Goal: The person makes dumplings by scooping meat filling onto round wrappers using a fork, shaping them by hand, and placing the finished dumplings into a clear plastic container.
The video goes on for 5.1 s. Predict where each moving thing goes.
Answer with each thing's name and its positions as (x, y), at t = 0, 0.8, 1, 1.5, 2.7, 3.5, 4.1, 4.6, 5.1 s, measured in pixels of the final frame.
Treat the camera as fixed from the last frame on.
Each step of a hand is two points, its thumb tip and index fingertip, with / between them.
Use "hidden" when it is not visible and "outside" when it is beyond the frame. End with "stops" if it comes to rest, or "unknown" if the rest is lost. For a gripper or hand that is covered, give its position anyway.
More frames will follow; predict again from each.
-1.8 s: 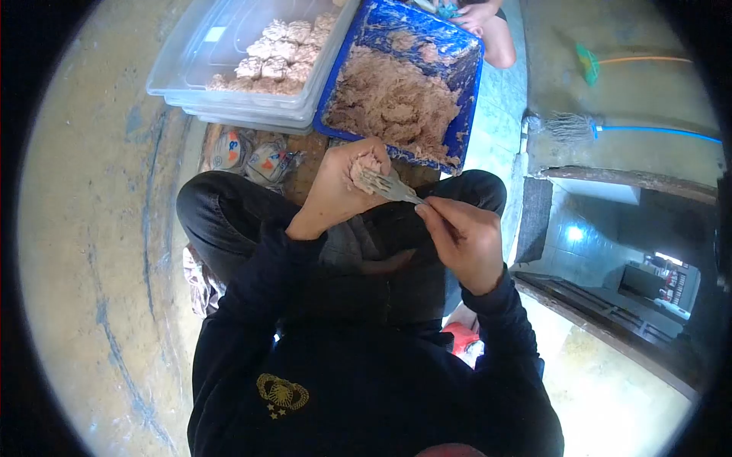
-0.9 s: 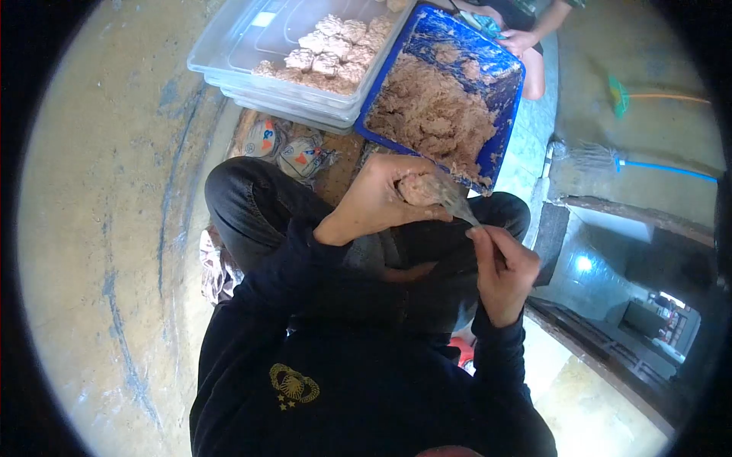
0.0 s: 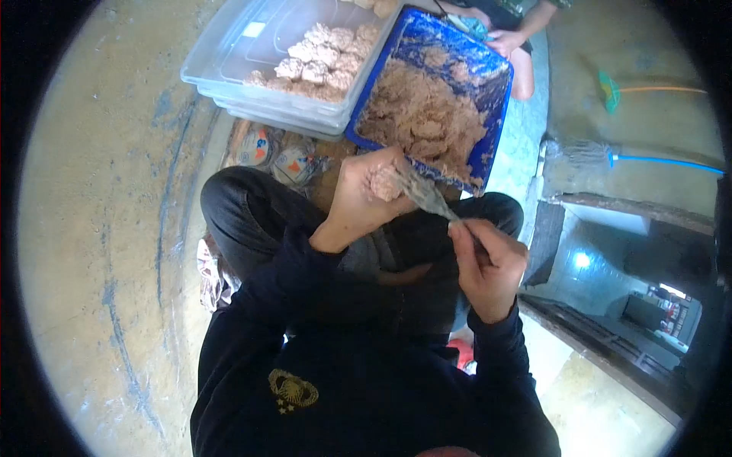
metal fork: (435, 202) (451, 206) (446, 215) (465, 165) (451, 135) (411, 152) (413, 129) (414, 186) (436, 176)
meat dumpling in round wrapper: (387, 182) (260, 49) (265, 60) stops
meat dumpling in round wrapper: hidden (383, 210) (383, 210) (383, 210) (391, 160) (354, 164) (358, 151) (376, 168) (373, 159)
left hand: (422, 193)/(403, 187) (253, 55)/(278, 37) (247, 71)/(282, 57) (386, 204)/(402, 185) (376, 139)/(407, 153) (355, 161)/(361, 154) (351, 151)/(358, 141) (364, 159)/(373, 146) (359, 145)/(371, 136)
right hand: (448, 223)/(454, 223) (465, 227)/(462, 233) (458, 234)/(455, 238) (479, 172)/(478, 172) (464, 144)/(458, 148) (425, 154)/(430, 154) (433, 144)/(433, 141) (446, 209)/(435, 185) (478, 132)/(479, 135)

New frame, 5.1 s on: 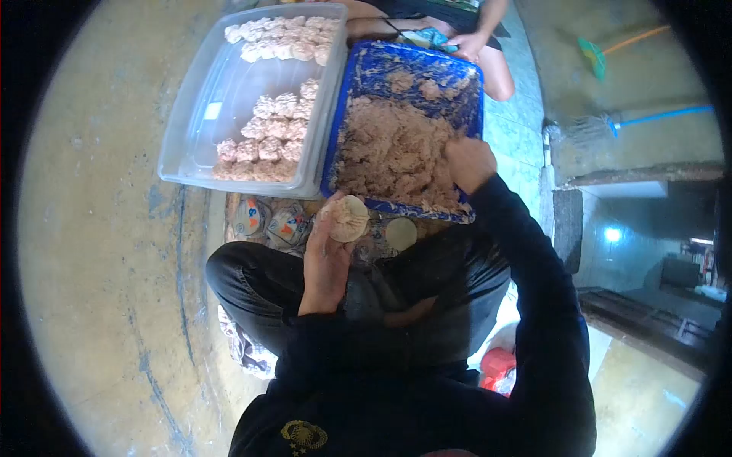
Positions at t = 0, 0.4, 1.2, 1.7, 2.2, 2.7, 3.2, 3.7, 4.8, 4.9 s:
metal fork: (407, 224) (424, 213) (419, 242) (404, 283) (463, 280) (445, 268) (425, 266) (413, 285) (414, 265) (419, 264)
meat dumpling in round wrapper: (345, 218) (367, 209) (379, 238) (391, 295) (365, 268) (384, 253) (378, 249) (379, 286) (379, 256) (372, 250)
left hand: (326, 211)/(340, 194) (342, 205)/(362, 187) (364, 224)/(382, 213) (360, 371)/(350, 216) (402, 299)/(395, 249) (433, 293)/(408, 247) (415, 288)/(422, 238) (422, 312)/(427, 244) (409, 276)/(401, 257) (404, 268)/(393, 248)
right hand: (454, 155)/(457, 158) (443, 219)/(442, 215) (434, 253)/(441, 251) (428, 300)/(435, 298) (473, 297)/(470, 302) (453, 282)/(453, 280) (438, 289)/(440, 288) (437, 297)/(436, 296) (435, 273)/(440, 266) (441, 272)/(443, 264)

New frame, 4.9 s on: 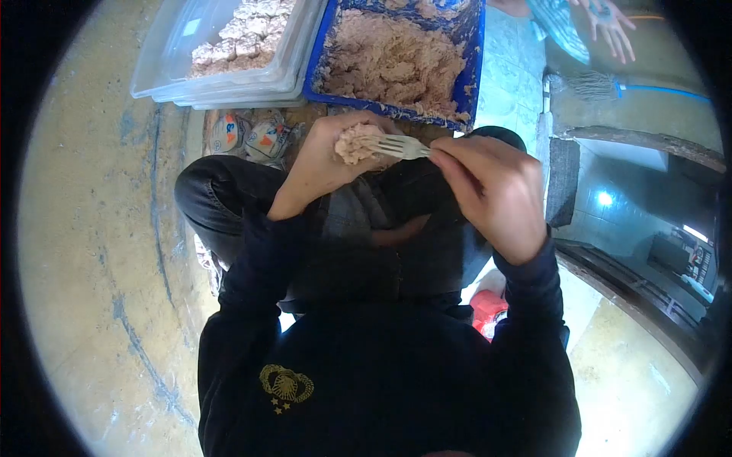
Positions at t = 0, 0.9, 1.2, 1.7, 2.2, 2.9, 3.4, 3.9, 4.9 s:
metal fork: (413, 149) (378, 152) (379, 154) (374, 161) (370, 168) (392, 159) (401, 165) (379, 167) (383, 167)
left hand: (395, 163)/(383, 141) (379, 167)/(368, 141) (382, 167)/(375, 144) (386, 175)/(379, 156) (384, 186)/(377, 164) (394, 157)/(390, 119) (393, 175)/(387, 136) (387, 172)/(368, 153) (395, 188)/(378, 165)
right hand: (440, 159)/(443, 150) (412, 167)/(405, 152) (410, 169)/(402, 154) (404, 170)/(400, 155) (416, 172)/(407, 155) (430, 178)/(423, 157) (434, 186)/(424, 164) (407, 184)/(400, 164) (409, 188)/(410, 176)

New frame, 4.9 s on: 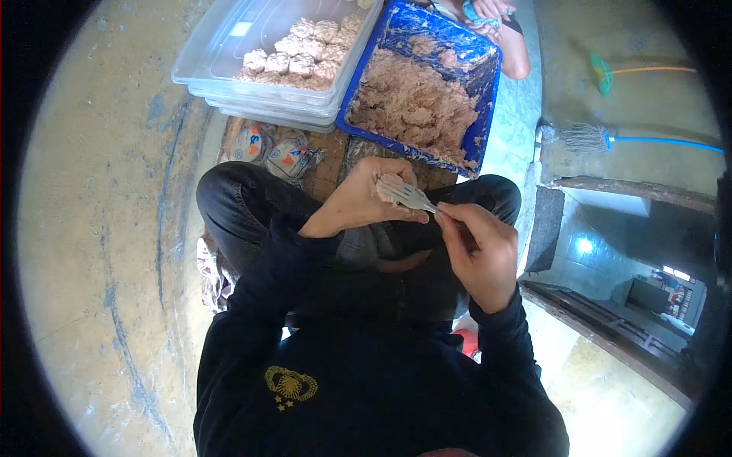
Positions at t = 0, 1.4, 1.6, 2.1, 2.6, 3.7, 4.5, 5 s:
metal fork: (420, 201) (459, 208) (461, 212) (479, 160) (452, 147) (426, 163) (414, 181) (461, 103)
meat dumpling in round wrapper: (390, 187) (263, 34) (269, 40) stops
meat dumpling in round wrapper: (406, 181) (406, 181) (406, 181) (406, 181) (408, 189) (420, 150) (379, 166) (353, 164)
left hand: (422, 220)/(409, 199) (248, 47)/(275, 30) (250, 53)/(282, 38) (404, 197)/(417, 184) (404, 186)/(407, 179) (405, 146)/(416, 141) (366, 156)/(381, 148) (352, 154)/(362, 151)
right hand: (439, 222)/(442, 211) (474, 227)/(473, 223) (474, 230)/(473, 226) (494, 167)/(493, 167) (461, 148)/(461, 146) (442, 199)/(439, 174) (440, 197)/(436, 186) (469, 105)/(473, 108)

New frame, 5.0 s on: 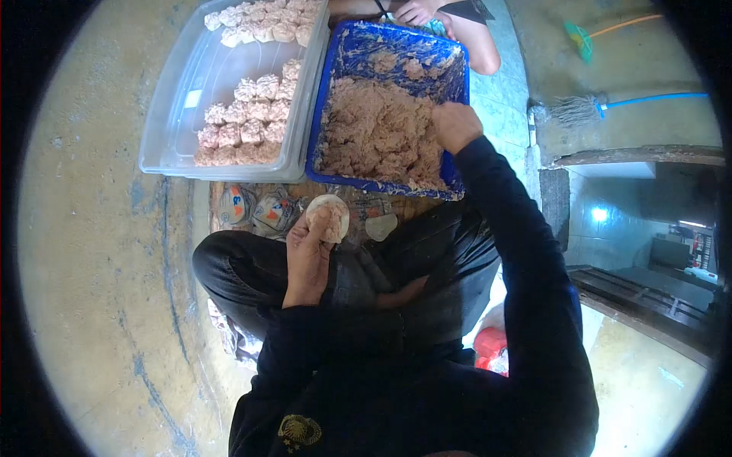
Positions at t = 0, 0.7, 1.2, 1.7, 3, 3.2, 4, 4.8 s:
metal fork: (432, 119) (404, 227) (397, 221) (401, 209) (396, 256) (428, 243) (381, 263) (394, 223)
meat dumpling in round wrapper: (327, 218) (349, 217) (353, 219) (364, 205) (332, 220) (360, 248) (341, 248) (316, 211)
left hand: (322, 209)/(334, 202) (322, 210)/(347, 199) (314, 215)/(346, 195) (334, 203)/(355, 184) (357, 234)/(349, 205) (398, 285)/(402, 230) (379, 289)/(388, 229) (355, 225)/(352, 206)
right hand: (441, 120)/(446, 121) (425, 231)/(425, 225) (421, 239)/(422, 234) (419, 232)/(421, 225) (420, 268)/(417, 272) (437, 262)/(430, 269) (411, 275)/(409, 273) (408, 253)/(408, 251)

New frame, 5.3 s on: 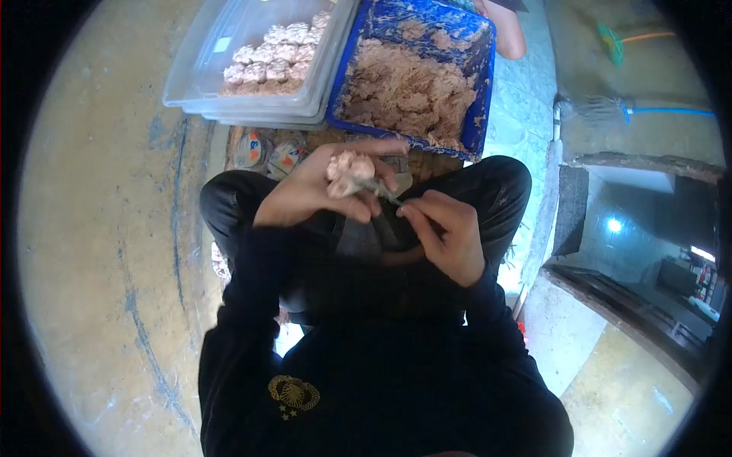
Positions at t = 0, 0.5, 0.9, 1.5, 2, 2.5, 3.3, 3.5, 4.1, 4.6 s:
metal fork: (382, 191) (395, 188) (391, 185) (407, 182) (417, 140) (455, 147) (375, 178) (382, 173) (398, 183) (395, 184)
meat dumpling in round wrapper: (350, 173) (372, 175) (374, 172) (366, 169) (339, 145) (351, 146) (350, 164) (353, 165) (348, 173) (355, 172)
left hand: (378, 226)/(397, 144) (388, 191)/(379, 170) (392, 192)/(385, 172) (385, 181)/(379, 161) (372, 144)/(366, 121) (379, 157)/(371, 144) (379, 179)/(384, 137) (383, 181)/(380, 150) (384, 191)/(378, 173) (389, 191)/(372, 179)
right hand: (412, 210)/(408, 208) (422, 200)/(425, 198) (419, 201)/(433, 206) (428, 195)/(429, 201) (436, 160)/(430, 174) (479, 183)/(474, 172) (402, 194)/(419, 205) (409, 186)/(424, 195) (413, 199)/(424, 206) (415, 196)/(431, 206)

